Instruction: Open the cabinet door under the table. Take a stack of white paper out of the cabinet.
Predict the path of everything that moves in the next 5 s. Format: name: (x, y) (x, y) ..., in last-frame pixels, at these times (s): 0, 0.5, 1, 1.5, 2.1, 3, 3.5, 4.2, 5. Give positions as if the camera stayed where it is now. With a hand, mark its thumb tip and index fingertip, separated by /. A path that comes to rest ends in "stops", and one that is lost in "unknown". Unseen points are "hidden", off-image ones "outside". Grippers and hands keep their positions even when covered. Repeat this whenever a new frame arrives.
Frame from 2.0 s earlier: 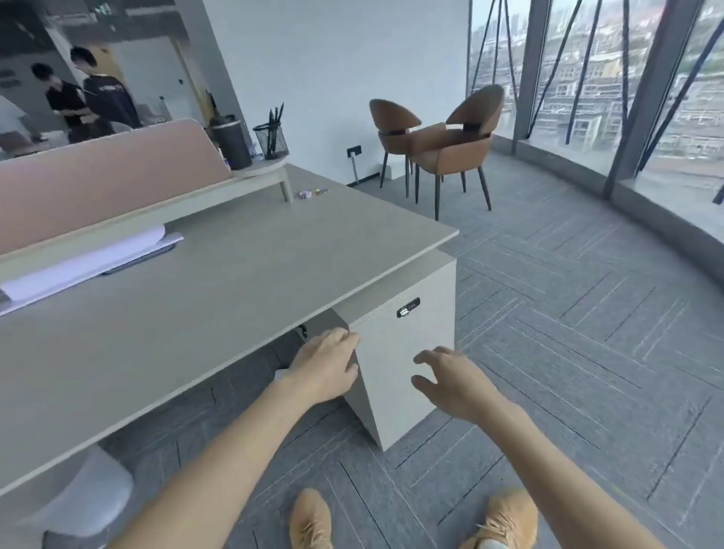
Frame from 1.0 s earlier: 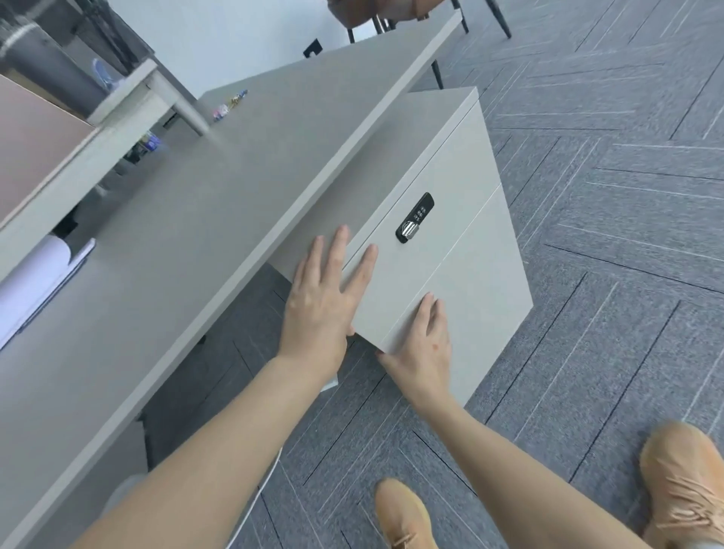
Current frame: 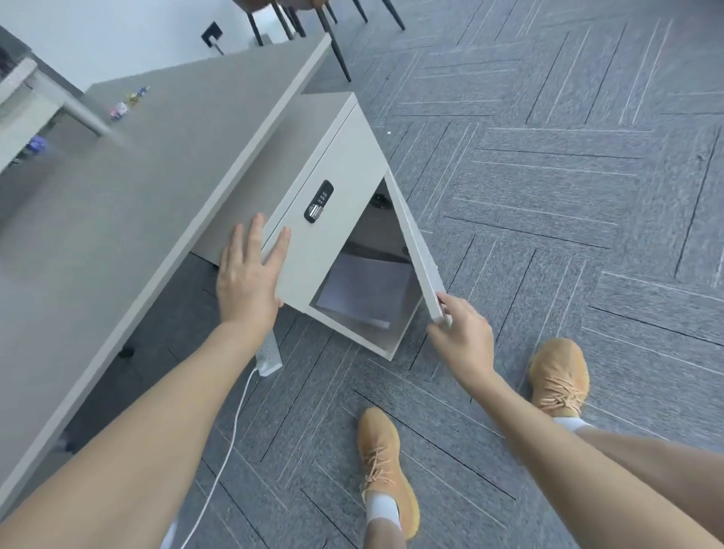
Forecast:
light gray cabinet door: (416, 251) (461, 240) (474, 226) (498, 224) stops
stack of white paper: (364, 289) (364, 289) (364, 289) (364, 289) (364, 289) (363, 285) (364, 288) (380, 287) (452, 330)
left hand: (276, 307)/(280, 233) (273, 308)/(280, 235) (273, 308)/(280, 236) (289, 298)/(282, 241) (389, 317)/(390, 316) (377, 311)/(375, 322) (373, 307)/(371, 316) (386, 301)/(393, 317) (420, 354)/(411, 349)
right hand: (438, 324)/(435, 304) (495, 258)/(544, 241) (494, 228)/(565, 199) (469, 254)/(497, 221) (419, 291)/(421, 279) (388, 273)/(393, 263) (392, 275)/(394, 270) (402, 267)/(396, 266) (485, 300)/(470, 299)

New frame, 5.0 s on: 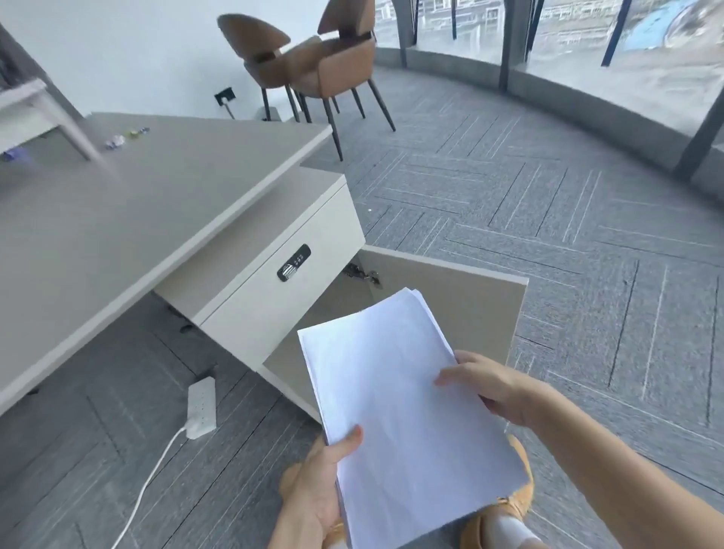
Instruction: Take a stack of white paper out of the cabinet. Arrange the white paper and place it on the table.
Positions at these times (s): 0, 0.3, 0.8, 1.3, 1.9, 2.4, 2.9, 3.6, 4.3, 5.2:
stack of white paper: (405, 413) (389, 449) outside outside outside outside outside outside outside (128, 168)
left hand: (369, 435)/(361, 428) (324, 466)/(327, 442) outside unknown

